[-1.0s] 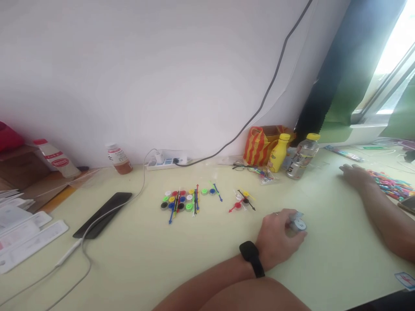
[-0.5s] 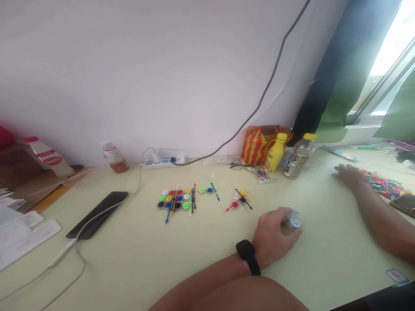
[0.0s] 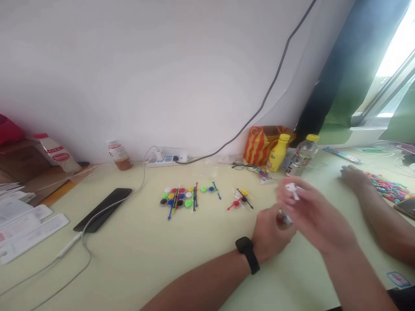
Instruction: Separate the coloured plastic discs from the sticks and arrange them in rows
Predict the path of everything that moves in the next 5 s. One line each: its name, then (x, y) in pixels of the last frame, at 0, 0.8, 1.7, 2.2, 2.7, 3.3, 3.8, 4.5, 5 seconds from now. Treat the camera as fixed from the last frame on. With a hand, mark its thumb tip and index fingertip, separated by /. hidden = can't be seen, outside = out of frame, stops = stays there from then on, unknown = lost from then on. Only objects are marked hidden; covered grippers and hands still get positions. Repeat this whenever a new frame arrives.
small pale blue earbud case: (291, 218) (287, 212) (252, 147) (237, 154) stops
white earbud: (292, 189) (291, 211) hidden hidden hidden hidden hidden hidden hidden
green plastic disc: (203, 189) (203, 189) (203, 189) (203, 189) (203, 189) (204, 189) (199, 174) (203, 186) hidden
right hand: (291, 188)/(283, 184) (296, 214)/(293, 211) (247, 152)/(253, 145) (239, 160)/(236, 154) (241, 160)/(240, 158) (220, 194)/(222, 195) (230, 184)/(230, 186) (226, 193)/(221, 193) (239, 202)/(237, 203)

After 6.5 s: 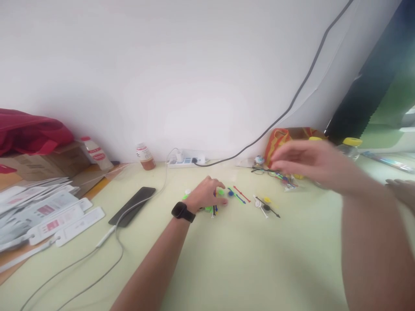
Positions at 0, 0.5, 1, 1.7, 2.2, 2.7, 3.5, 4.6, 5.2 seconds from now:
white plastic disc: (257, 204) (257, 204) (257, 204) (257, 204) (257, 204) (257, 204) (258, 201) (262, 187) (239, 192)
white plastic stick: (263, 211) (263, 211) (263, 211) hidden hidden hidden hidden (265, 190) (241, 190)
left hand: (226, 203)/(226, 192) (228, 197)/(229, 188) (160, 175)/(158, 174) (145, 202)/(136, 190) (146, 201)/(133, 191) (129, 195)/(122, 192) (137, 195)/(128, 195) (205, 186)/(203, 182) (243, 197)/(243, 194)

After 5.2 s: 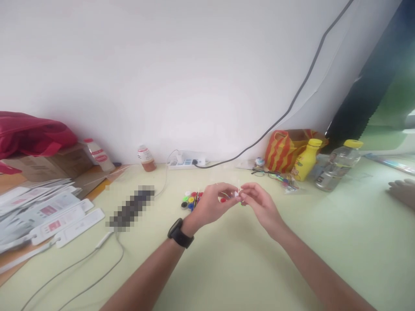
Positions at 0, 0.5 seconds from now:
white plastic disc: (238, 194) (237, 206)
white plastic stick: (240, 192) (245, 216)
left hand: (242, 199)/(242, 197) (243, 211)/(242, 209)
right hand: (241, 194)/(241, 192) (238, 206)/(234, 201)

